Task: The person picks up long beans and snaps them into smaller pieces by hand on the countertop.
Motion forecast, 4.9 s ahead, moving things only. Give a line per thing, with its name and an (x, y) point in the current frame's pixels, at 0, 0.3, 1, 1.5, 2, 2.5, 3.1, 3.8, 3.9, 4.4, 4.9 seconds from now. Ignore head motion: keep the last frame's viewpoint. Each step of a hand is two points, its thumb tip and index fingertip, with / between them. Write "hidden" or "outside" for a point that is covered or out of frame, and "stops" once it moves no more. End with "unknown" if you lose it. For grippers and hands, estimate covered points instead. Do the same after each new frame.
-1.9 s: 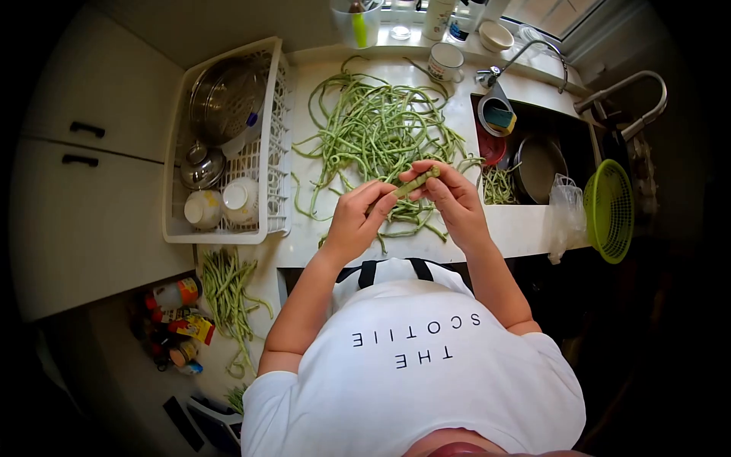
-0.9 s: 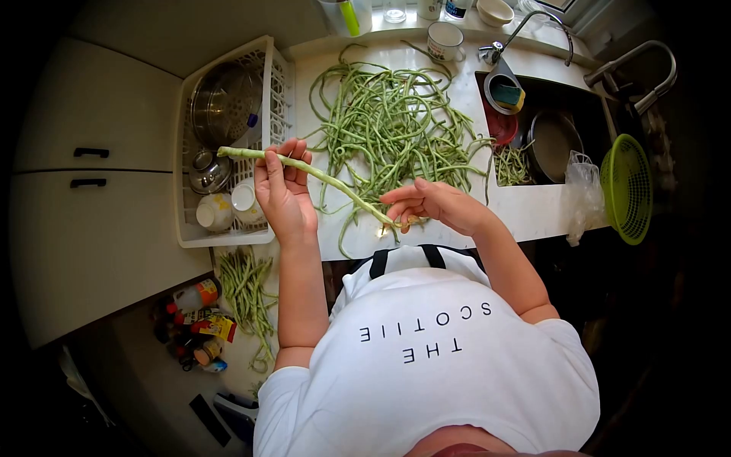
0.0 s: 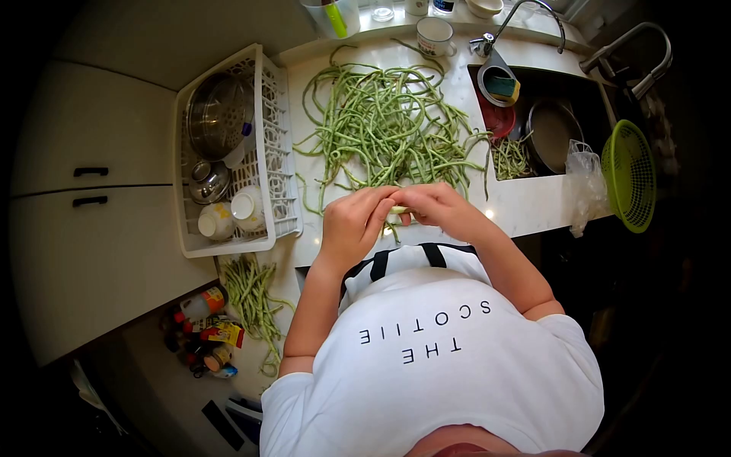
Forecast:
pale green long bean: (397, 210) (398, 206) (402, 198) (401, 195) (362, 198) (346, 217) (350, 217) (337, 194) (307, 202) (282, 234) (277, 253)
left hand: (392, 200)/(394, 189) (393, 208)/(396, 199) (405, 204)/(401, 201) (390, 190)/(403, 205) (340, 172)/(369, 193) (405, 189)/(406, 195) (409, 192)/(404, 193) (265, 172)/(284, 164) (239, 192)/(257, 183) (215, 248)/(225, 237) (248, 243)/(246, 227)
right hand: (404, 200)/(390, 204) (419, 182)/(395, 203) (408, 199)/(410, 203) (416, 201)/(413, 213) (523, 135)/(512, 144) (422, 194)/(413, 174) (417, 188)/(416, 198) (475, 179)/(470, 170) (454, 188)/(450, 183) (348, 243)/(345, 253) (334, 240)/(339, 272)

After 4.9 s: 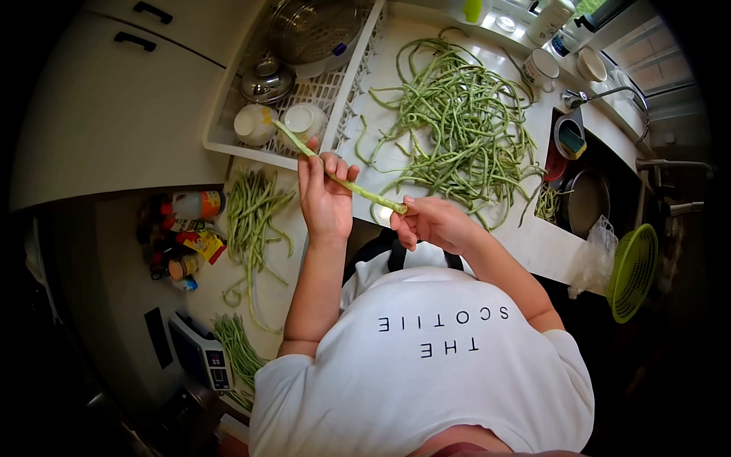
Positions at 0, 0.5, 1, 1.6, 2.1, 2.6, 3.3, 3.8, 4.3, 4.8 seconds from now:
pale green long bean: (340, 181) (239, 196) hidden hidden hidden hidden hidden hidden hidden hidden
thick bumpy long bean: hidden hidden hidden hidden (445, 95) (479, 82) (501, 141) (501, 147) (506, 162) (522, 186)
left hand: (312, 156)/(316, 138) (237, 209)/(242, 201) (249, 207)/(237, 197) (417, 120)/(424, 108) (441, 100)/(444, 90) (467, 71)/(482, 30) (512, 132)/(533, 68) (495, 147)/(507, 138) (445, 124)/(445, 137) (501, 198)/(503, 205)
right hand: (407, 195)/(396, 228) (446, 189)/(435, 208) (477, 189)/(464, 203) (500, 198)/(486, 208) (507, 203)/(493, 210) (503, 175)/(490, 182) (505, 135)/(509, 118) (512, 163)/(498, 164) (547, 196)/(537, 180) (528, 189)/(528, 180)

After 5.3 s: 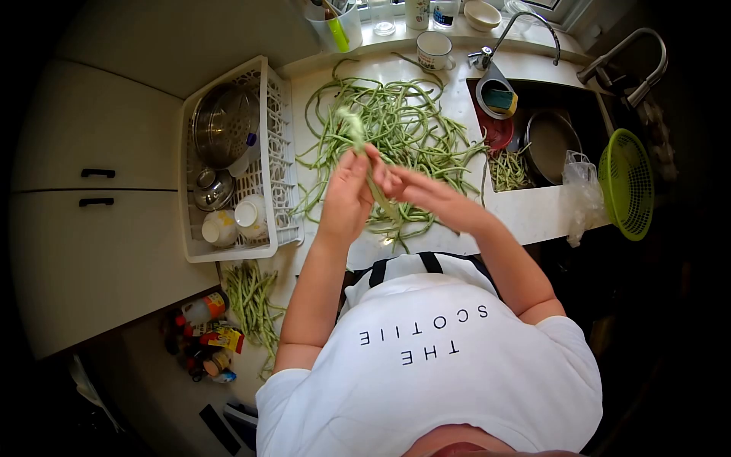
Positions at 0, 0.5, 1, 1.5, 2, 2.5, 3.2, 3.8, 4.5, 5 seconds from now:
thick bumpy long bean: (365, 166) (333, 165) (341, 169) (375, 237) (423, 202) (428, 202) (424, 208) (420, 201) (411, 186) (369, 178)
left hand: (361, 155)/(377, 152) (219, 164)/(223, 155) (215, 172)/(219, 162) (359, 181)/(359, 176) (416, 200)/(417, 201) (414, 199)/(419, 199) (418, 211)/(425, 218) (417, 207)/(417, 202) (413, 189)/(413, 194) (356, 167)/(376, 179)
right hand: (405, 190)/(391, 173) (452, 166)/(421, 168) (456, 174)/(426, 160) (451, 182)/(425, 159) (436, 194)/(414, 161) (434, 191)/(405, 167) (438, 199)/(403, 182) (426, 204)/(425, 203) (434, 178)/(433, 198) (498, 159)/(499, 146)

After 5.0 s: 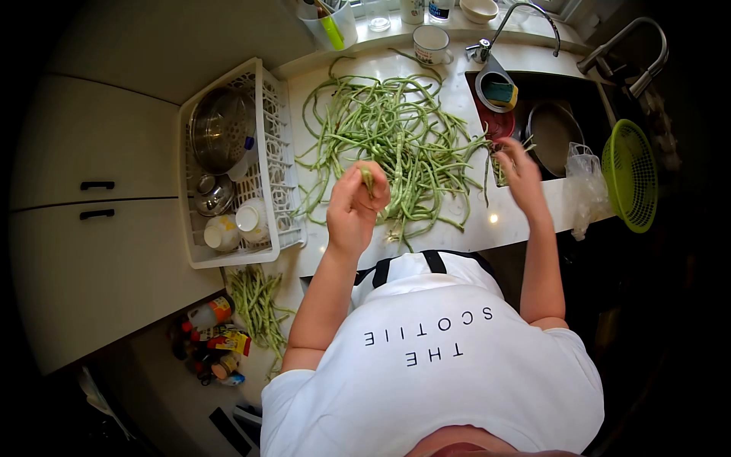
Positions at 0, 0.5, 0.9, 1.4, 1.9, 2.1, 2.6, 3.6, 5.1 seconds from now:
thick bumpy long bean: (368, 181) (356, 202) (396, 202) (282, 210) (302, 206) (301, 204) (340, 193) (326, 193) (361, 209)
slender curved long bean: hidden hidden hidden hidden (400, 193) (399, 156) (419, 197) (417, 194) (423, 192)
left hand: (354, 171)/(375, 182) (255, 233)/(268, 242) (367, 212)/(365, 194) (301, 209)/(313, 220) (313, 201)/(334, 209) (314, 198)/(335, 192) (372, 200)/(369, 180) (345, 198)/(353, 191) (367, 221)/(347, 207)
right hand: (500, 154)/(500, 142) (437, 138)/(423, 141) (389, 206)/(381, 209) (404, 185)/(390, 182) (405, 194)/(400, 193) (404, 152)/(394, 151) (439, 150)/(424, 145) (454, 158)/(440, 160) (447, 175)/(440, 163)

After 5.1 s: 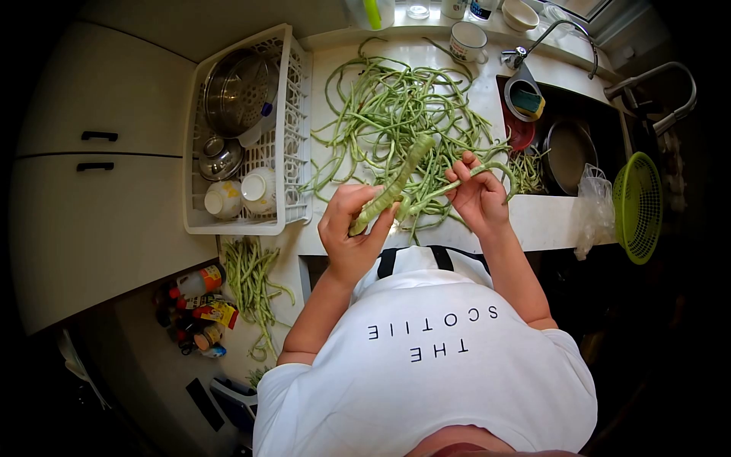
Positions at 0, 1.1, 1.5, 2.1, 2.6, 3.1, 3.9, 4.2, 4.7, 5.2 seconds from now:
thick bumpy long bean: (388, 194) (360, 163) (393, 173) (433, 197) (314, 149) (336, 169) (138, 382) (203, 274) (226, 268) hidden
slender curved long bean: (451, 186) (403, 192) (410, 194) (418, 215) (389, 127) (397, 178) (183, 377) (214, 310) hidden hidden
left hand: (391, 207)/(375, 190) (382, 161)/(397, 161) (404, 184)/(409, 178) (415, 200)/(416, 193) (329, 157)/(336, 153) (361, 184)/(368, 161) (143, 376)/(149, 368) (210, 290)/(201, 286) (225, 268)/(215, 268) (360, 169)/(354, 162)
right hand: (474, 173)/(469, 161) (419, 205)/(412, 194) (420, 200)/(413, 188) (426, 200)/(423, 196) (500, 166)/(491, 162) (422, 160)/(407, 159) (388, 195)/(379, 201) (394, 184)/(384, 188) (451, 190)/(444, 199) (486, 208)/(478, 220)

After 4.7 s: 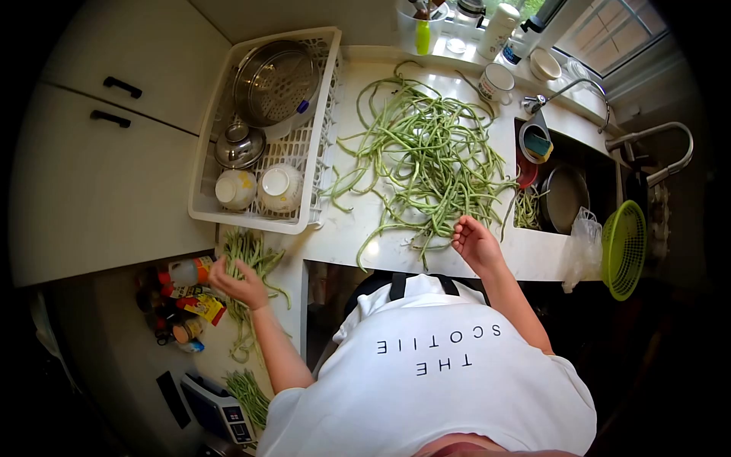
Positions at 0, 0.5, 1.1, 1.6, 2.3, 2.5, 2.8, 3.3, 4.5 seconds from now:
long bean with brown end: hidden (354, 174) (442, 194) (443, 195) (454, 185) (476, 226) (448, 197) (451, 208) (433, 231)
left hand: (233, 260)/(222, 258) (380, 184)/(375, 176) (443, 200)/(445, 200) (466, 233)/(468, 226) (407, 190)/(415, 181) (436, 227)/(446, 217) (357, 193)/(369, 191) (440, 209)/(443, 194) (442, 199)/(453, 210)
right hand: (470, 216)/(463, 223) (499, 235)/(491, 245) (462, 236)/(451, 227) (480, 237)/(484, 235) (501, 216)/(510, 194) (459, 213)/(427, 217) (493, 188)/(477, 177) (451, 212)/(441, 209) (428, 247)/(421, 260)

